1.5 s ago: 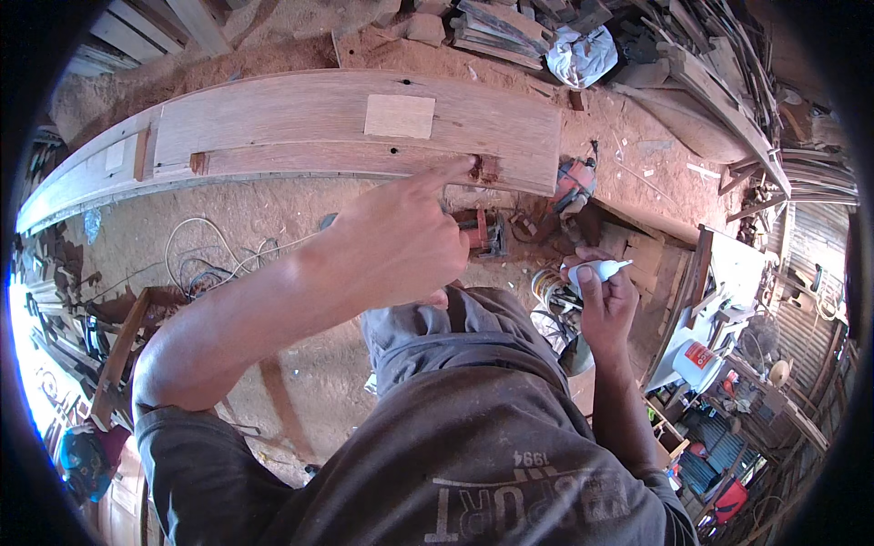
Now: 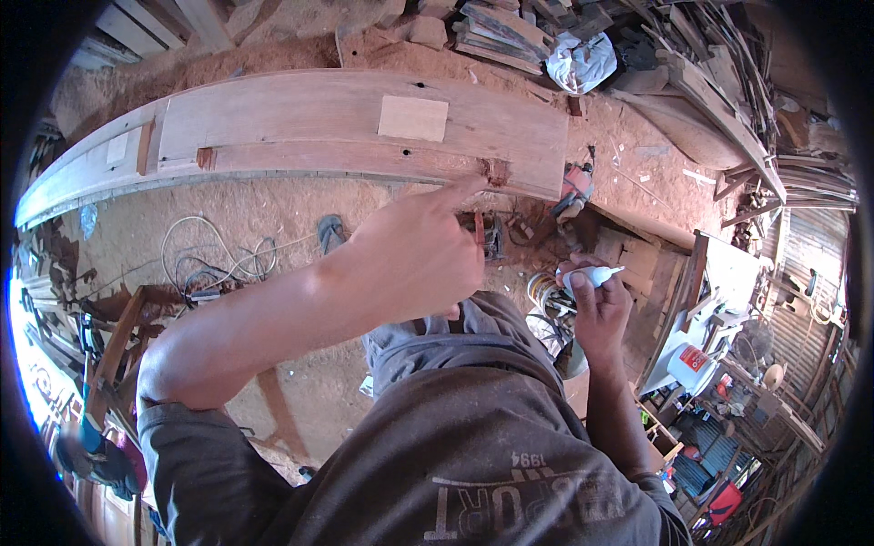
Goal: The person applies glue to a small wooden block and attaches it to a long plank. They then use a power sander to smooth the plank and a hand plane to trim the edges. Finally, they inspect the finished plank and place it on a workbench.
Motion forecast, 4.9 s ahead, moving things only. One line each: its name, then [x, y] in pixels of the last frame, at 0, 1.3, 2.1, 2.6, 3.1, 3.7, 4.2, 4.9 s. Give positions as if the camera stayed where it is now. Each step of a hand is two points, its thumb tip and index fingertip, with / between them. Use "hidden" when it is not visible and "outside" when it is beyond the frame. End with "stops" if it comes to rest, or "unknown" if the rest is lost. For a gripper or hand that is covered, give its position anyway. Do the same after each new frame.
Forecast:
small white glue bottle: [590, 277] [448, 225] [514, 223] [528, 225] [528, 218] [528, 213] [528, 212] [530, 220]
left hand: [441, 312]/[430, 259] [306, 255]/[298, 243] [285, 271]/[280, 268] [286, 275]/[280, 273] [283, 277]/[277, 277] [283, 281]/[277, 282] stops
right hand: [571, 275]/[574, 268] [446, 229]/[433, 221] [505, 226]/[512, 226] [516, 231]/[536, 230] [517, 223]/[538, 215] [516, 218]/[538, 209] [517, 217]/[536, 211] [522, 224]/[540, 215]

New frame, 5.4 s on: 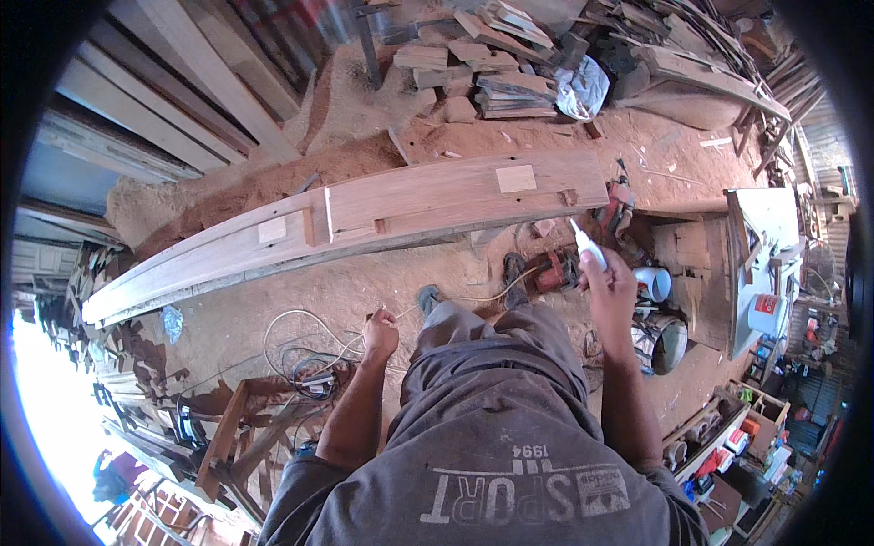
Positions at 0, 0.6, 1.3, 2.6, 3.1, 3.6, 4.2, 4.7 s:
small white glue bottle: [589, 247] [617, 231] [625, 207] [399, 332] [267, 415] [199, 377] [139, 396] [120, 386]
left hand: [390, 328]/[390, 320] [347, 248]/[364, 239] [395, 311]/[398, 319] [378, 351]/[369, 365] [332, 408]/[326, 413] [262, 395]/[263, 394] [186, 401]/[187, 404] [147, 397]/[148, 398]
right hand: [587, 254]/[583, 253] [602, 233]/[610, 218] [604, 210]/[607, 191] [421, 292]/[413, 275] [291, 379]/[285, 365] [219, 359]/[215, 348] [149, 381]/[151, 378] [134, 373]/[130, 368]

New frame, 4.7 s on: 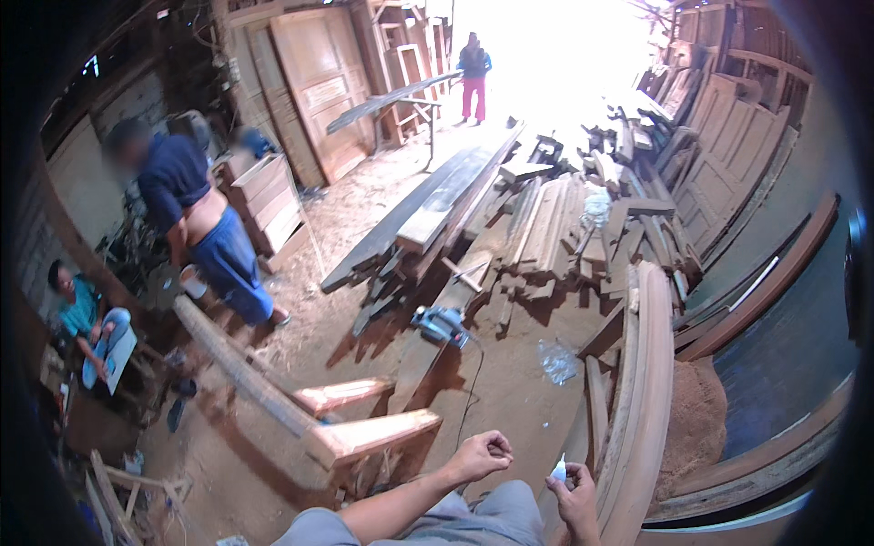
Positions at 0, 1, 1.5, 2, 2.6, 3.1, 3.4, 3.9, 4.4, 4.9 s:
small white glue bottle: [559, 472] [565, 344] [467, 288] [467, 289] [471, 286] [471, 286] hidden hidden hidden hidden
left hand: [509, 461]/[508, 452] [557, 355]/[551, 358] [466, 299]/[460, 296] [464, 305]/[456, 293] [553, 281]/[582, 332] [539, 417]/[537, 433] [587, 475]/[570, 504] [553, 402]/[547, 408] [529, 436]/[523, 439] [514, 532]/[505, 516]
right hand: [550, 479]/[562, 468] [567, 367]/[572, 370] [569, 410]/[572, 415] [569, 430]/[569, 438] [608, 366]/[587, 359] [530, 484]/[517, 480] [507, 475]/[505, 483] [553, 441]/[556, 449] [453, 483]/[439, 483] [434, 530]/[432, 527]

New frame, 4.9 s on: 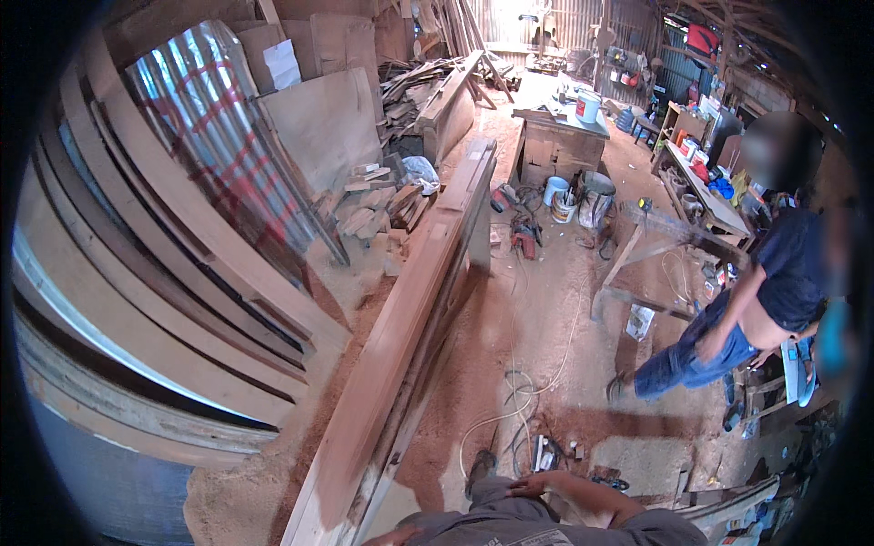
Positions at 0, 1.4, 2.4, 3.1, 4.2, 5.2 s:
left hand: [436, 517]/[443, 523] [500, 169]/[495, 162] [498, 164]/[492, 157] [495, 169]/[492, 157] [504, 163]/[490, 155] [460, 267]/[415, 248]
right hand: [507, 491]/[506, 485] [565, 229]/[564, 238] [572, 262]/[575, 270] [572, 263]/[576, 271] [570, 261]/[572, 269] [479, 165]/[462, 152]

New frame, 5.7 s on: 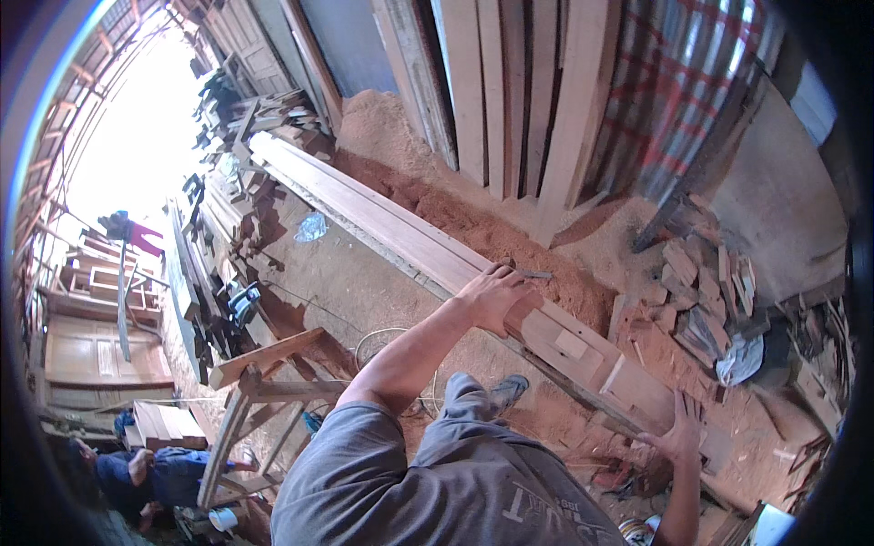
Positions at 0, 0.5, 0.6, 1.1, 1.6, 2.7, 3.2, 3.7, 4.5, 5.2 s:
long notched wooden plank: [546, 328] [551, 336] [552, 337] [586, 356] stops
left hand: [505, 336]/[532, 289] [471, 316]/[501, 271] [464, 312]/[494, 263] [568, 359]/[588, 326] [646, 466]/[673, 448] [657, 462]/[674, 443] [664, 470]/[675, 449] [664, 466]/[674, 448] [667, 465]/[678, 446] [666, 464]/[682, 447]
right hand: [642, 438]/[681, 388] [620, 421]/[654, 368] [612, 419]/[652, 366] [537, 432]/[553, 406] [599, 486]/[598, 479] [637, 513]/[637, 506] [630, 515]/[630, 509] stops

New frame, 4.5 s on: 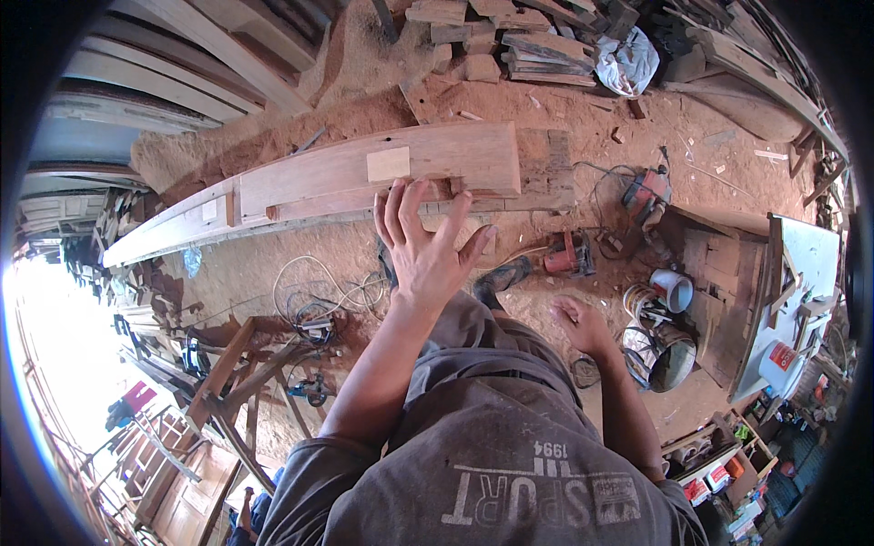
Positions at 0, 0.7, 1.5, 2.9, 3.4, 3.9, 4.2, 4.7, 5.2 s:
left hand: [488, 231]/[462, 198] [484, 231]/[467, 196] [469, 227]/[452, 199] [467, 224]/[463, 204] [457, 226]/[445, 195] [448, 223]/[446, 199] [455, 223]/[451, 187] [440, 226]/[445, 197] [443, 223]/[454, 191]
right hand: [555, 312]/[557, 302] [554, 311]/[556, 301] [555, 308]/[556, 301] [558, 305]/[559, 298] [561, 303]/[561, 297] [573, 306]/[575, 301] [572, 304]/[574, 298] [559, 303]/[563, 298] [561, 305]/[564, 301]

